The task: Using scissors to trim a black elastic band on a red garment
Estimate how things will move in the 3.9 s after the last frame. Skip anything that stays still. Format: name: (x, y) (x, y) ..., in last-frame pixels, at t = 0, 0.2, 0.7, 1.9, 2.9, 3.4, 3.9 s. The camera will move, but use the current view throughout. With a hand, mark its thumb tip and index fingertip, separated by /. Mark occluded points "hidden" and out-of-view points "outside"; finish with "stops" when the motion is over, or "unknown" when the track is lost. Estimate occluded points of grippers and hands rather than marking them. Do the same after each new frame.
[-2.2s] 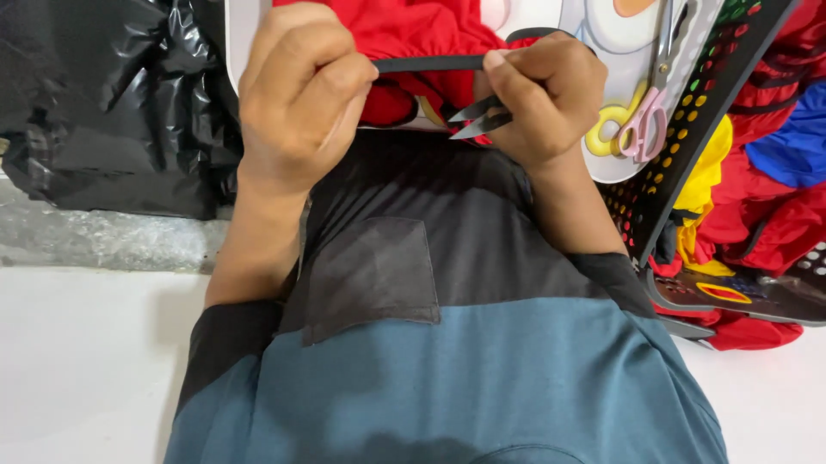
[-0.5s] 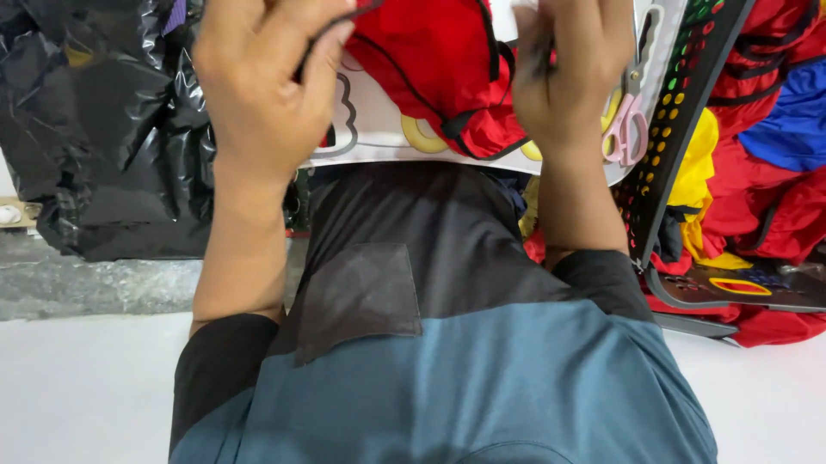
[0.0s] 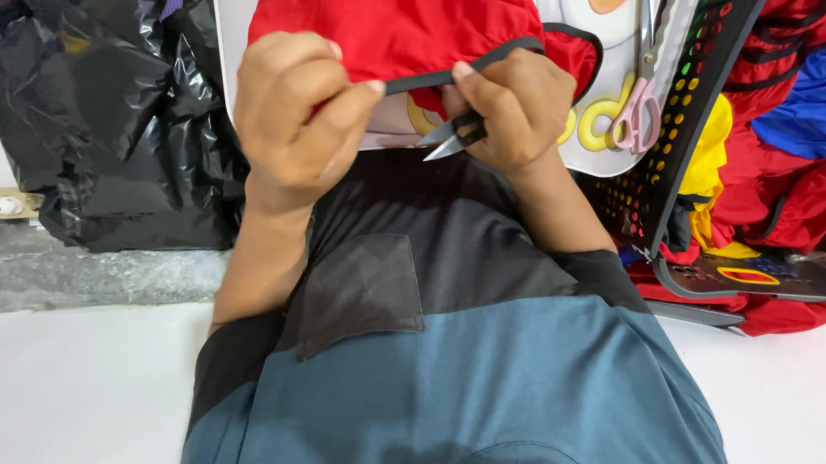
red garment with black elastic trim: (407, 41) (407, 47) (415, 50) (348, 53) (402, 47) (413, 50) (418, 66)
black thread snips: (457, 134) (493, 122) (520, 124) hidden (515, 126) (543, 134) (580, 68)
left hand: (371, 70)/(373, 86) (322, 64)/(321, 105) (304, 65)/(318, 89) (255, 62)/(257, 53) (331, 64)/(339, 92) (320, 54)/(340, 75) (314, 50)/(317, 92)
right hand: (453, 74)/(464, 74) (506, 64)/(512, 65) (521, 73)/(532, 73) unknown

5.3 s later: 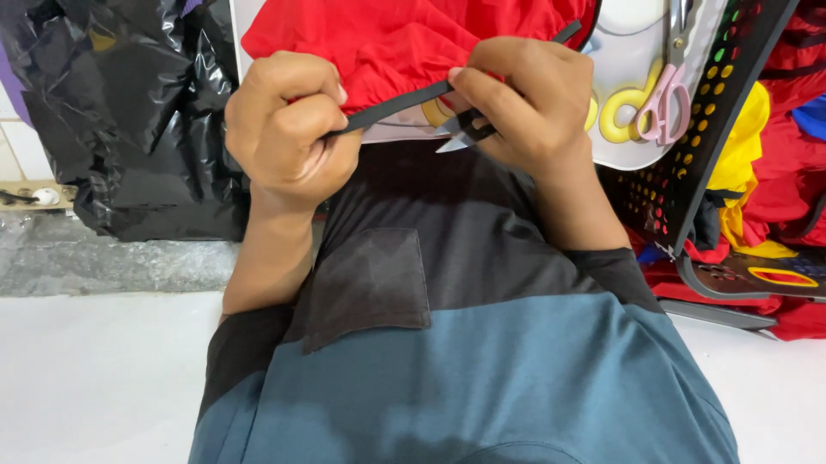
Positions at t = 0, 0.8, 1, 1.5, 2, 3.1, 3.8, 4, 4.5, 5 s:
red garment with black elastic trim: (407, 49) (421, 50) (423, 45) (446, 77) (428, 56) (413, 76) (426, 64) (427, 65) (421, 78) (438, 73)
black thread snips: (466, 131) (549, 124) (558, 115) (602, 177) (561, 121) (602, 50) (537, 84) (547, 79) (584, 33) (566, 48)
left hand: (321, 85)/(333, 112) (328, 67)/(340, 99) (271, 57)/(325, 48) (292, 111)/(311, 129) (278, 80)/(285, 111) (249, 32)/(246, 99) (288, 52)/(303, 58) (285, 52)/(306, 55) (287, 52)/(293, 79) (333, 51)/(346, 47)
right hand: (457, 69)/(465, 73) (562, 54)/(568, 68) (563, 60)/(570, 67) (615, 102)/(619, 132) (561, 67)/(558, 51) (581, 13)/(577, 32) (551, 41)/(546, 51) (562, 44)/(559, 51) (545, 26)/(552, 49) (538, 25)/(548, 41)

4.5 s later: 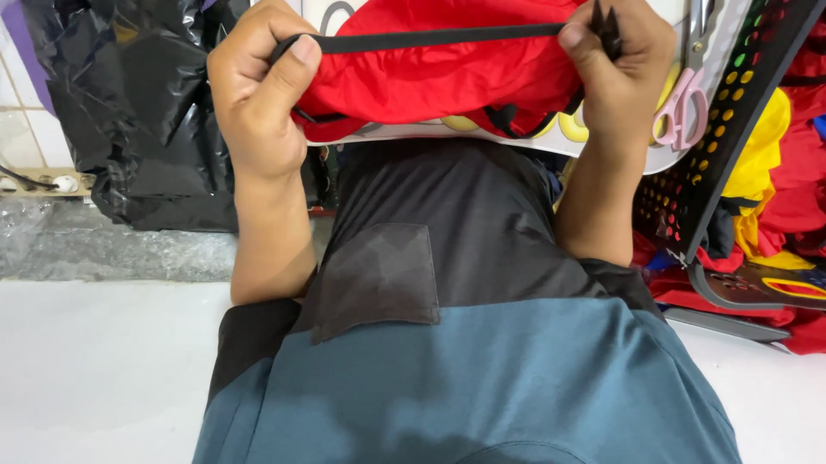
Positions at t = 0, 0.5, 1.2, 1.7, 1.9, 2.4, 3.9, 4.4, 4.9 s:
red garment with black elastic trim: (439, 71) (456, 66) (468, 39) (436, 47) (400, 34) (447, 48) (469, 67) (436, 56) (437, 51)
black thread snips: (605, 30) (586, 44) (446, 118) (569, 91) (572, 121) (606, 155) (674, 91) (498, 102) (561, 112)
left hand: (308, 40)/(313, 68) (354, 39)/(366, 37) (390, 63)/(390, 95) (265, 22)/(279, 45) (189, 5)/(216, 37) (333, 44)/(338, 75) (380, 42)/(412, 54) (352, 39)/(365, 69) (297, 47)/(322, 76)
right hand: (566, 21)/(571, 45) (558, 20)/(568, 36) (442, 92)/(461, 63) (587, 39)/(587, 42) (587, 56)/(600, 62) (628, 82)/(633, 81) (626, 60)/(641, 27) (519, 42)/(514, 40) (583, 58)/(585, 67)

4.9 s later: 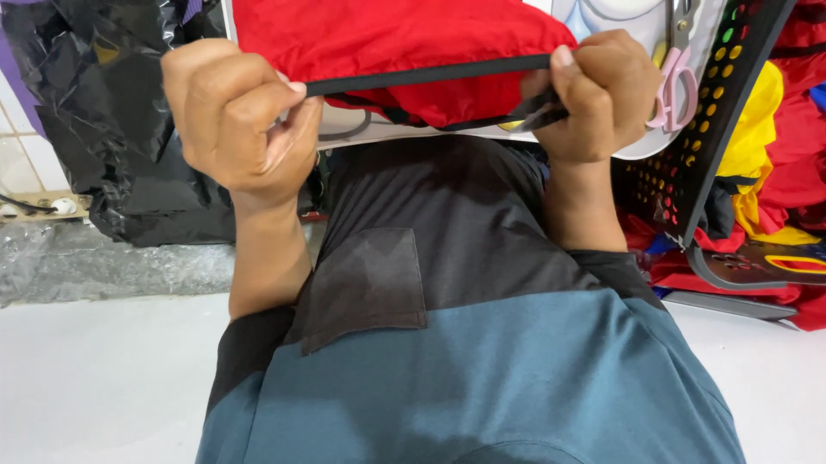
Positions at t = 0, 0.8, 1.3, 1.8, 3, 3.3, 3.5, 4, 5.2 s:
red garment with black elastic trim: (407, 58) (434, 67) (434, 75) (428, 77) (426, 61) (413, 62) (412, 62) (412, 61) (429, 70)
black thread snips: (539, 110) (568, 82) (624, 30) (639, 26) (494, 122) (531, 111) (541, 112) (558, 108) (615, 14)
left hand: (265, 65)/(290, 93) (341, 44)/(343, 48) (302, 47)/(293, 96) (297, 54)/(305, 82) (332, 62)/(345, 89) (269, 75)/(291, 107) (258, 83)/(273, 112) (263, 56)/(276, 93) (309, 44)/(309, 92)
right hand: (558, 53)/(560, 63) (550, 44)/(552, 26) (586, 16)/(579, 23) (597, 13)/(587, 17) (501, 51)/(505, 61) (542, 55)/(551, 60) (555, 44)/(555, 57) (572, 42)/(570, 52) (570, 3)/(587, 16)

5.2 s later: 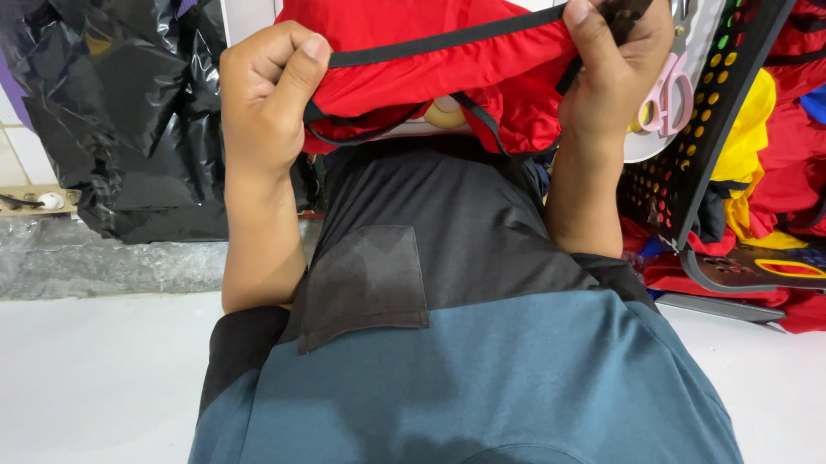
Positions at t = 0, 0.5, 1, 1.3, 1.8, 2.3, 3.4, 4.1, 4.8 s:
red garment with black elastic trim: (439, 67) (440, 71) (449, 40) outside outside outside outside outside outside
black thread snips: (625, 15) (549, 0) outside outside outside outside outside outside outside
left hand: (320, 37)/(317, 86) (358, 44)/(356, 20) outside outside outside outside outside outside outside

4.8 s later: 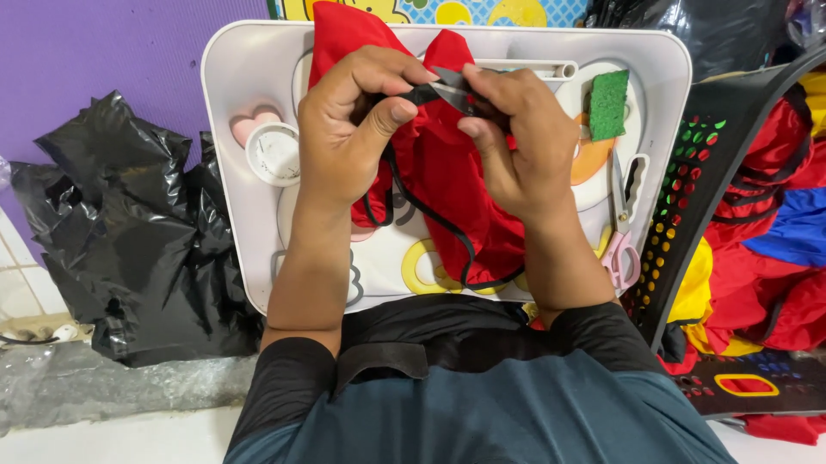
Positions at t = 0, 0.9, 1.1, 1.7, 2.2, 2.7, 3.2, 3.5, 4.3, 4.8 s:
red garment with black elastic trim: (436, 155) (433, 154) (436, 154) (432, 160) (430, 160) (452, 153) (447, 157) (443, 157) (457, 153) (455, 158)
black thread snips: (461, 94) (451, 99) (474, 87) (431, 109) (438, 107) (529, 69) (473, 86) (464, 95) (554, 75) (547, 70)
left hand: (412, 98)/(407, 99) (415, 105)/(416, 99) (410, 100)/(398, 94) (421, 118)/(400, 104) (427, 119)/(402, 104) (411, 99)/(410, 88) (410, 89)/(419, 67) (424, 107)/(418, 75) (484, 132)/(475, 116) (457, 117)/(454, 109)
right hand: (465, 120)/(473, 69) (464, 114)/(463, 84) (476, 112)/(486, 72) (444, 120)/(452, 93) (448, 128)/(456, 89) (526, 96)/(534, 60) (474, 106)/(472, 69) (466, 114)/(468, 73) (484, 97)/(519, 86) (480, 99)/(512, 84)

